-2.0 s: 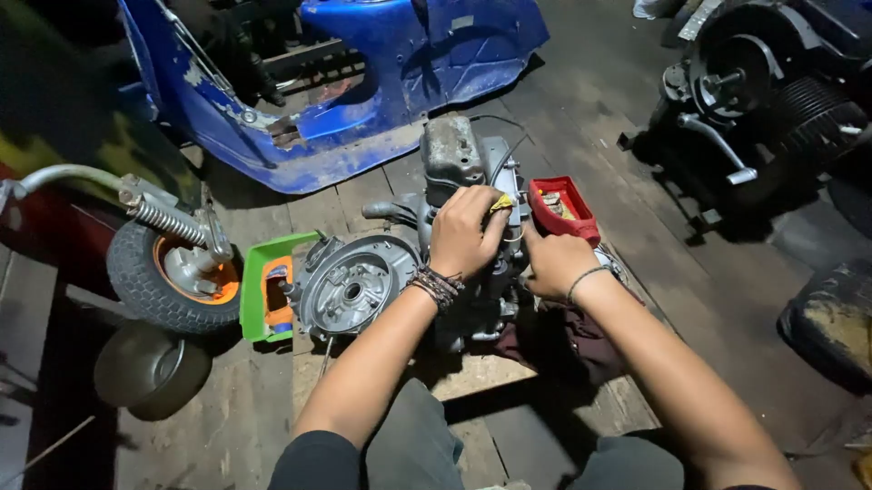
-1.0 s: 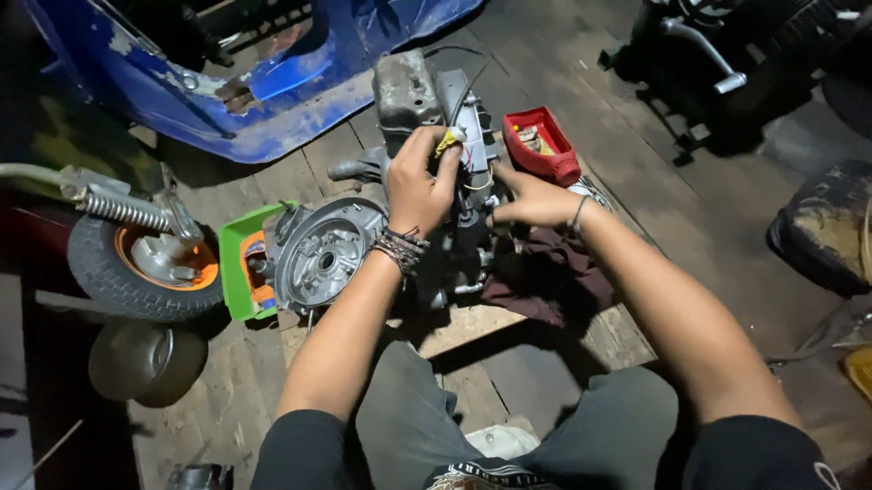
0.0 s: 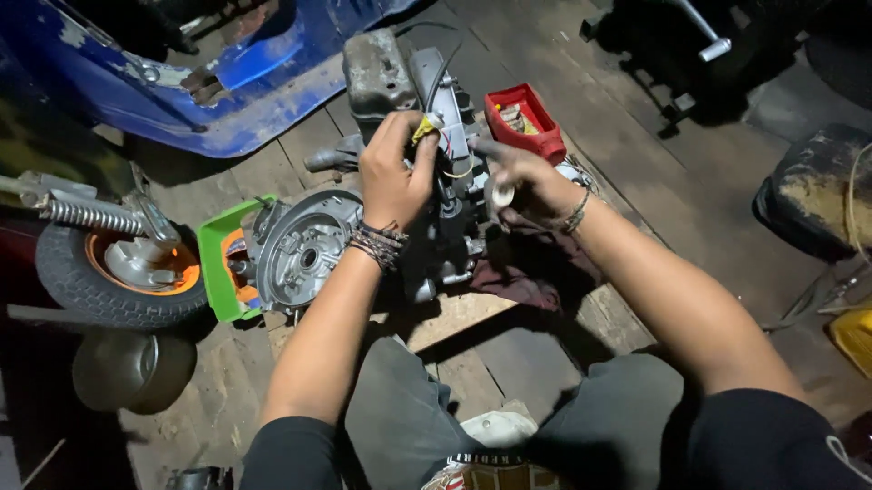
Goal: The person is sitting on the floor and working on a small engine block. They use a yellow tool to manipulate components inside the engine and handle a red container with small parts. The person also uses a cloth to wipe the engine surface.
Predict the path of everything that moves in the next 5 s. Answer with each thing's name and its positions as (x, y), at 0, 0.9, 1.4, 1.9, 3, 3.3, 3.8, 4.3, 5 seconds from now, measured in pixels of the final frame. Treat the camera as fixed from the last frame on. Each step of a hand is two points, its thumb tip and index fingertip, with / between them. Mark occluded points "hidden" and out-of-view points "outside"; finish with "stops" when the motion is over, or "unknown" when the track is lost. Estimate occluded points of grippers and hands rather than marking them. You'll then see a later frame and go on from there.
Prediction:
right hand: (506, 178)/(471, 143) (491, 208)/(482, 146) (509, 252)/(492, 208) (520, 213)/(494, 171) (512, 188)/(493, 147) (487, 214)/(472, 150) (490, 219)/(476, 155) (486, 210)/(479, 146) (477, 199)/(473, 141)

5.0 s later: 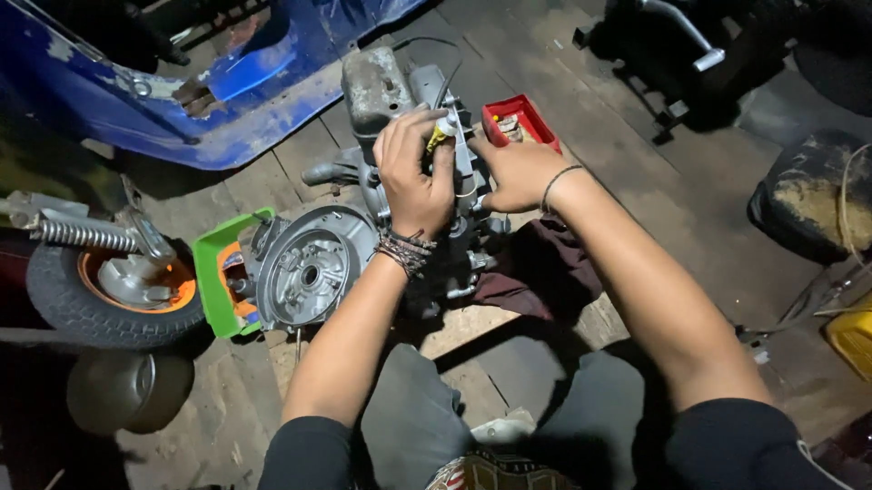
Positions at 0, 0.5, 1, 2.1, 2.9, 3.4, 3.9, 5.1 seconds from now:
small yellow squeeze tube: (437, 136) (438, 134) (440, 133) (446, 143) (492, 167) (490, 167) (446, 137) (451, 146)
left hand: (450, 137)/(447, 125) (449, 146)/(445, 124) (451, 143)/(445, 124) (450, 152)/(452, 135) (485, 176)/(490, 166) (485, 174)/(488, 165) (449, 150)/(453, 133) (452, 153)/(454, 143)
right hand: (484, 205)/(478, 147) (509, 228)/(499, 174) (502, 237)/(498, 176) (539, 211)/(532, 154) (525, 221)/(509, 159) (526, 223)/(510, 158) (545, 222)/(530, 168) (518, 253)/(494, 188)

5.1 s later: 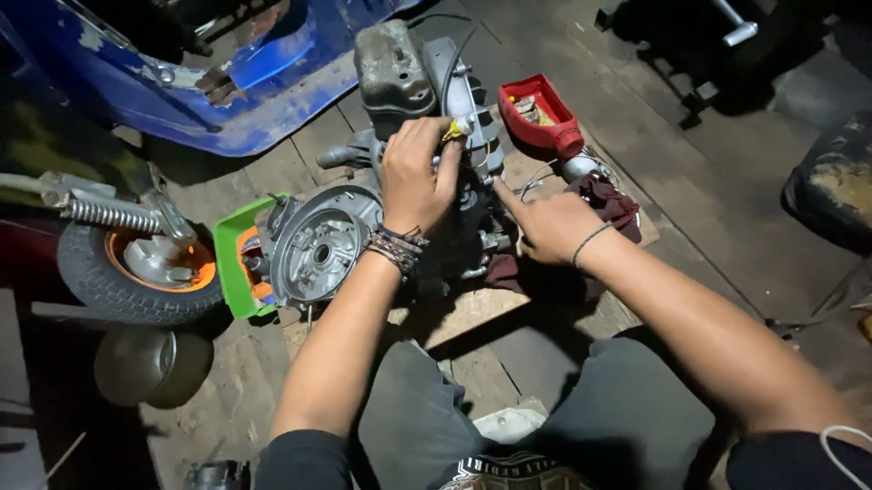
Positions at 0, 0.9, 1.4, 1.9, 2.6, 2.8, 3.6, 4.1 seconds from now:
right hand: (525, 245)/(502, 177) (513, 234)/(504, 170) (495, 230)/(496, 165) (494, 214)/(489, 151) (494, 172)/(477, 123) (509, 175)/(481, 139) (508, 183)/(513, 158) (497, 181)/(490, 123)

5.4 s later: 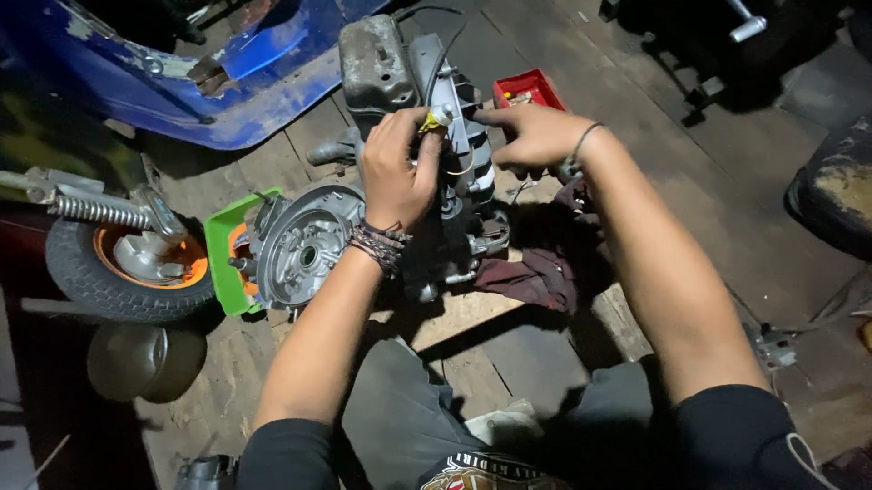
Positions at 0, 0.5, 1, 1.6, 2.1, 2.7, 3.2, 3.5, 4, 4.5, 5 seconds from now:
small yellow squeeze tube: (432, 121) (426, 120) (427, 122) (429, 121) (427, 124) (446, 129) (458, 138) (464, 136) (465, 136) (467, 141) (468, 146)
left hand: (433, 129)/(437, 120) (430, 130)/(436, 116) (431, 134)/(429, 117) (431, 136)/(431, 117) (432, 137)/(429, 120) (446, 148)/(446, 120) (456, 150)/(455, 126) (458, 152)/(459, 124) (460, 155)/(461, 128) (466, 158)/(464, 129) (473, 159)/(470, 136)
right hand: (495, 168)/(484, 124) (515, 164)/(498, 123) (502, 212)/(484, 141) (494, 202)/(476, 142) (503, 199)/(491, 141) (477, 141)/(449, 41) (481, 145)/(453, 74) (480, 98)/(460, 65) (486, 127)/(466, 58) (487, 124)/(468, 65) (480, 130)/(463, 81)

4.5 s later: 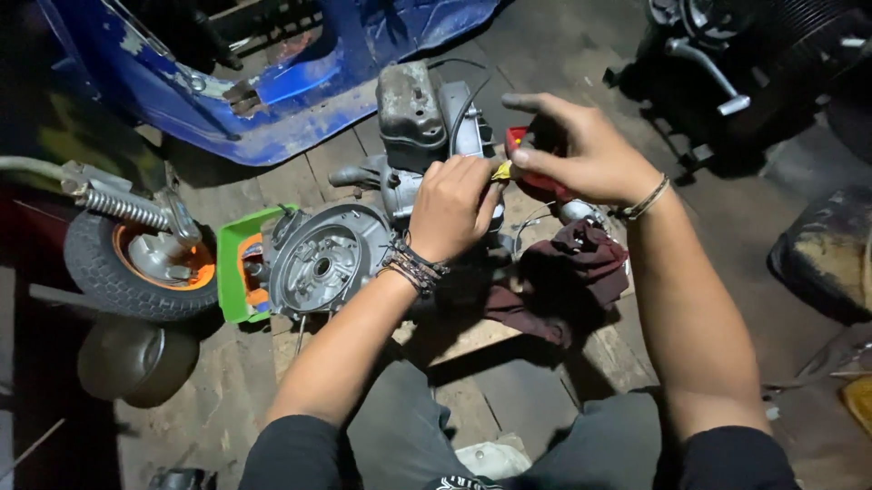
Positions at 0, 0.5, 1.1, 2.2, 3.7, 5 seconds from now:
small yellow squeeze tube: (501, 171) (503, 176) (518, 161) (551, 219) (551, 219) hidden
maroon cloth rag: (561, 280) (561, 280) (561, 280) (561, 280) (556, 267) (522, 273)
left hand: (497, 187)/(498, 161) (503, 189)/(502, 168) (511, 186)/(502, 152) (462, 158)/(446, 128) (493, 169)/(476, 125) (477, 177)/(462, 131)
right hand: (521, 158)/(508, 105) (514, 162)/(502, 119) (533, 144)/(530, 105) (585, 229)/(598, 217) (556, 208)/(557, 164) (517, 203)/(505, 191)

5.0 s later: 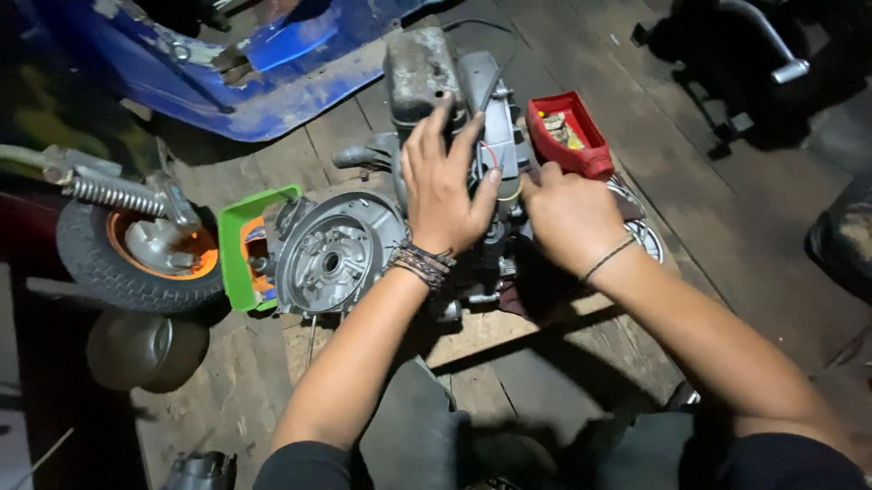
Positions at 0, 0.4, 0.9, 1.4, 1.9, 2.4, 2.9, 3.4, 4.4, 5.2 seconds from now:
maroon cloth rag: (542, 272) (548, 271) (552, 274) (553, 277) (551, 276) (551, 274) (549, 270) (551, 274) (566, 257) (551, 275)
left hand: (500, 173)/(484, 118) (502, 172)/(486, 118) (503, 174)/(485, 118) (504, 173)/(503, 126) (491, 171)/(497, 137) (505, 171)/(485, 123) (495, 170)/(484, 125) (496, 172)/(489, 127) (498, 175)/(478, 126) (499, 175)/(480, 127)
right hand: (540, 195)/(526, 180) (544, 182)/(533, 172) (546, 185)/(537, 173) (542, 193)/(528, 177) (538, 176)/(531, 162) (540, 184)/(527, 164) (534, 185)/(524, 151) (531, 185)/(516, 152) (563, 165)/(535, 146) (535, 196)/(526, 170)

